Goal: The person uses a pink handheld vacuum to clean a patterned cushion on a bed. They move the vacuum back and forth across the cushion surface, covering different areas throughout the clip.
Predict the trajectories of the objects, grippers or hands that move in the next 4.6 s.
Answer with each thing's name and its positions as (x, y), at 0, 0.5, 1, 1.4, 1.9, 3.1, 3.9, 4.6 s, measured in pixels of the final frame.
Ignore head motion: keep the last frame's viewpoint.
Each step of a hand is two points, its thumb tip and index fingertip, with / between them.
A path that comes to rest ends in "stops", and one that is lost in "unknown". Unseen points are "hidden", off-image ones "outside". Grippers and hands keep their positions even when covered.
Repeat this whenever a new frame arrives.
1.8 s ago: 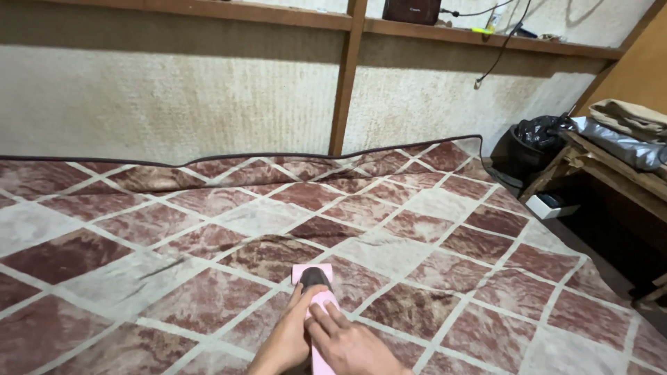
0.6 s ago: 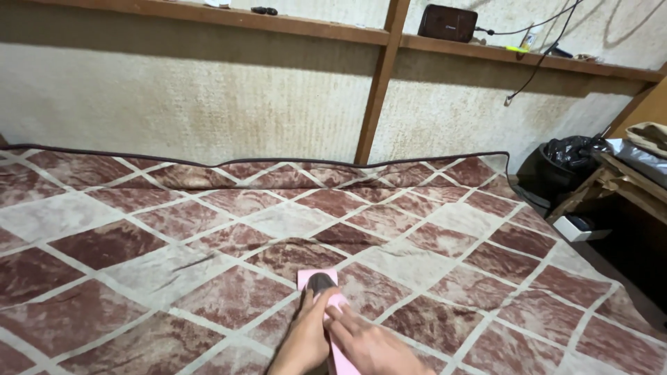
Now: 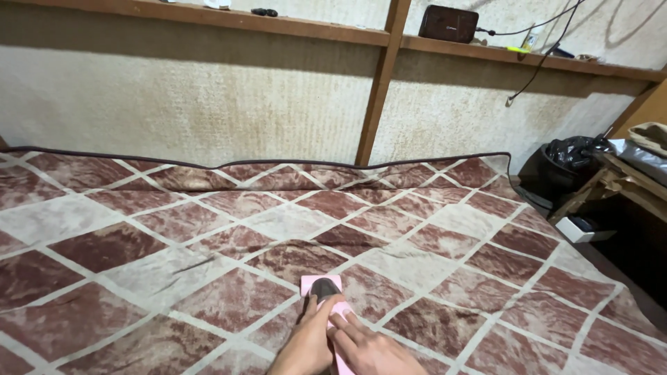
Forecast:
pink handheld vacuum: (338, 317) (341, 315) (341, 311) (343, 317) (347, 312) (365, 306) (360, 306) (324, 304)
left hand: (327, 342)/(341, 297) (329, 338)/(347, 293) (334, 336)/(346, 290) (334, 347)/(348, 298) (334, 340)/(351, 291) (360, 325)/(368, 285) (348, 334)/(364, 289) (310, 319)/(321, 282)
right hand: (353, 353)/(340, 328) (351, 354)/(338, 320) (354, 349)/(336, 315) (359, 354)/(343, 324) (359, 349)/(345, 319) (379, 357)/(363, 314) (371, 347)/(356, 320) (347, 358)/(320, 313)

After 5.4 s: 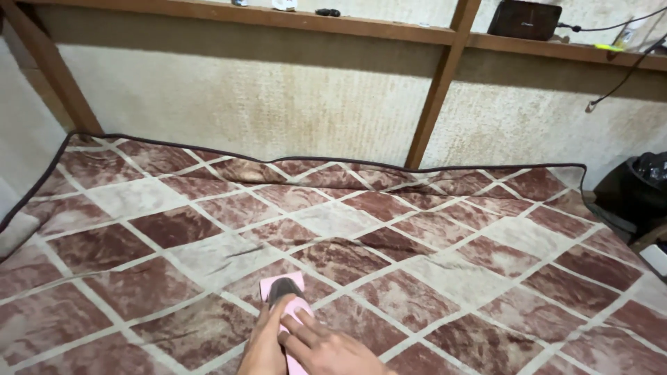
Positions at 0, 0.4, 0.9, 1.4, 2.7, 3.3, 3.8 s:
pink handheld vacuum: (294, 315) (262, 317) (237, 322) (229, 315) (278, 288) (276, 263) (246, 250)
left hand: (281, 326)/(291, 294) (249, 323)/(259, 296) (236, 344)/(231, 298) (235, 343)/(239, 288) (276, 299)/(285, 264) (263, 278)/(280, 241) (227, 263)/(249, 229)
right hand: (304, 359)/(287, 329) (267, 359)/(253, 329) (241, 367)/(230, 344) (236, 352)/(219, 333) (291, 311)/(266, 279) (291, 284)/(266, 259) (260, 273)/(235, 246)

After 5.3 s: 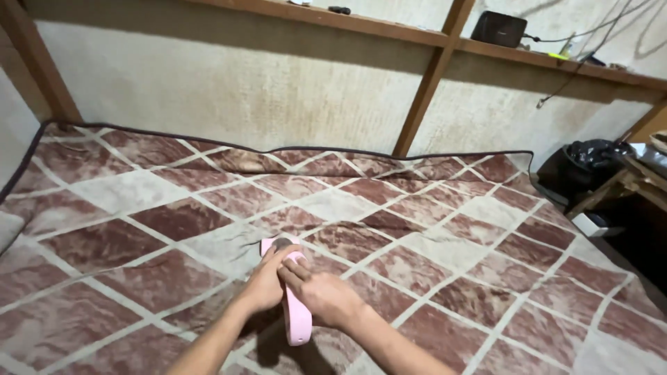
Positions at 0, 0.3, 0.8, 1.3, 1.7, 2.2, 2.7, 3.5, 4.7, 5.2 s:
pink handheld vacuum: (293, 273) (300, 306) (332, 301) (358, 300) (375, 296) (412, 297) (443, 296) (404, 305) (346, 303) (344, 302)
left hand: (288, 278)/(296, 250) (291, 316)/(304, 285) (320, 307)/(339, 277) (353, 306)/(365, 279) (367, 306)/(383, 274) (412, 309)/(418, 279) (429, 300)/(452, 279) (387, 308)/(411, 279) (342, 304)/(353, 275) (339, 306)/(355, 277)
right hand: (301, 306)/(284, 269) (305, 337)/(288, 305) (339, 334)/(324, 297) (362, 326)/(350, 291) (382, 328)/(369, 290) (421, 337)/(409, 293) (457, 332)/(441, 291) (414, 339)/(399, 299) (353, 334)/(339, 298) (353, 331)/(340, 298)

